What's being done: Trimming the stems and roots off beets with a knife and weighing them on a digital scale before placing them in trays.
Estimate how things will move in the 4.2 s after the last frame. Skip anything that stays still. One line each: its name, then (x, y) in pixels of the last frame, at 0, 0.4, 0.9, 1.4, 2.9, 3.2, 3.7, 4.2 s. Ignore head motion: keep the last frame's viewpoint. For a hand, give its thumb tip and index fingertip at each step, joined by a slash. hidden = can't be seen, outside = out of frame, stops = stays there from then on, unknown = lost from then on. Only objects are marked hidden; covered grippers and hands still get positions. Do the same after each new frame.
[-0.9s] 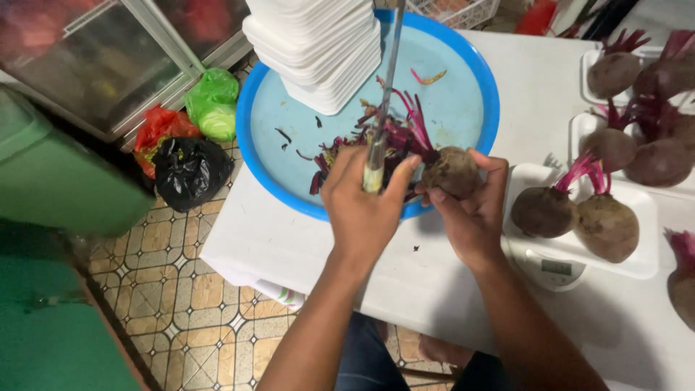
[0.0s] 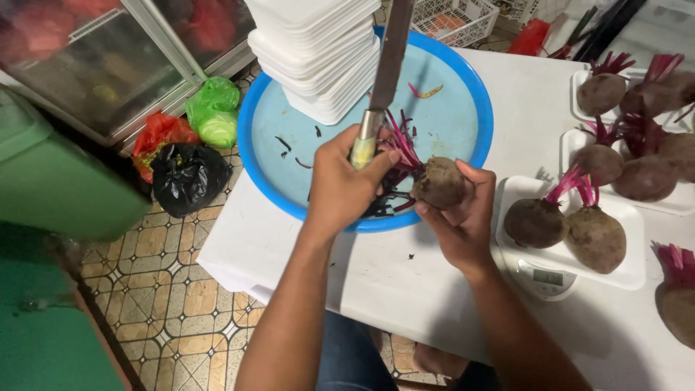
knife with pale green handle: (383, 87) (339, 83) (372, 167) stops
round beet with long stems: (440, 182) (469, 170) (473, 174) (448, 179) (446, 181) (440, 176) (436, 195) (419, 191)
left hand: (394, 153)/(387, 140) (335, 146)/(322, 144) (348, 185)/(344, 178) (414, 132)/(400, 122) (428, 164)/(433, 166) (432, 172)/(443, 174) (397, 181)/(378, 162) (417, 148)/(405, 192)
right hand: (420, 207)/(459, 164) (464, 173)/(484, 156) (516, 169)/(462, 167) (461, 186)/(464, 174) (424, 202)/(469, 176) (428, 197)/(464, 174) (409, 204)/(448, 172) (410, 207)/(420, 188)

